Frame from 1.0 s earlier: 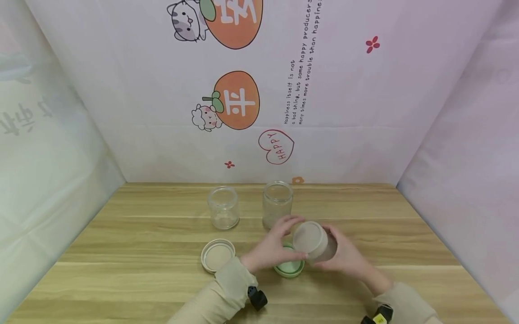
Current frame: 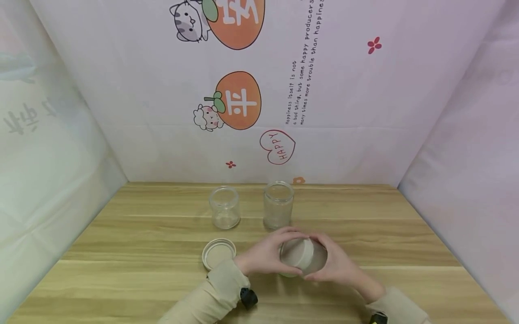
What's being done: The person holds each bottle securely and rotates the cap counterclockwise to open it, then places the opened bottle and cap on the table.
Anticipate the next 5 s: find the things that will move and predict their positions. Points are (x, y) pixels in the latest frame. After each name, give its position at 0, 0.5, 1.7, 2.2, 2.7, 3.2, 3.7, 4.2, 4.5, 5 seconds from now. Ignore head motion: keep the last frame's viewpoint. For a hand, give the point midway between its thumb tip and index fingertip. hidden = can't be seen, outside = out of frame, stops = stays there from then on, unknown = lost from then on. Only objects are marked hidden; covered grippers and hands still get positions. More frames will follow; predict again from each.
wide clear jar: (311, 257) (309, 253) (303, 248) (303, 250) stops
gray-beige screw lid: (297, 254) (292, 251) (288, 244) (286, 243) (286, 251) (284, 253) (282, 254) (281, 255) (282, 252) (283, 248)
left hand: (311, 256) (307, 251) (299, 238) (299, 241) (295, 264) (288, 259) (289, 259) (291, 256) (292, 251) (292, 242)
right hand: (310, 257) (305, 253) (300, 249) (299, 250) (300, 253) (298, 257) (295, 258) (295, 259) (295, 258) (297, 254)

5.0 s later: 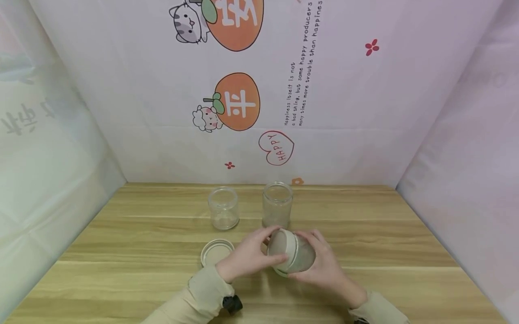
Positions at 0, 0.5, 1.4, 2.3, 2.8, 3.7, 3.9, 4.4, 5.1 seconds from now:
wide clear jar: (300, 254) (300, 254) (298, 257) (298, 255) (302, 250) (356, 228) (367, 227) (388, 224) (395, 226)
gray-beige screw lid: (281, 248) (282, 249) (280, 255) (274, 251) (275, 250) (315, 253) (330, 258) (347, 259) (354, 260)
left hand: (291, 242) (294, 250) (288, 263) (286, 256) (286, 252) (323, 253) (339, 258) (358, 259) (364, 258)
right hand: (295, 255) (296, 255) (293, 258) (296, 257) (302, 252) (361, 228) (372, 227) (394, 222) (401, 223)

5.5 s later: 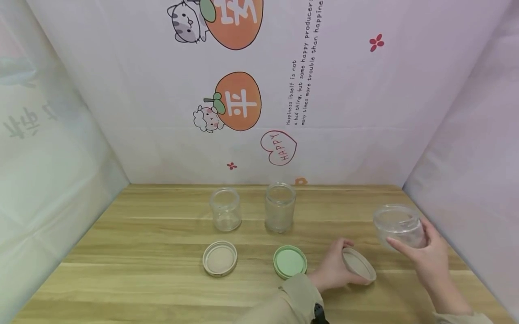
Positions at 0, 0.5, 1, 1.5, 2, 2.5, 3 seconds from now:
wide clear jar: (400, 228) (397, 231) (396, 233) (396, 233) (385, 227) (365, 222) (343, 218)
left hand: (367, 263) (361, 259) (360, 258) (360, 256) (356, 243) (334, 240) (308, 241)
right hand: (406, 226) (401, 230) (403, 231) (404, 234) (395, 226) (373, 219) (351, 213)

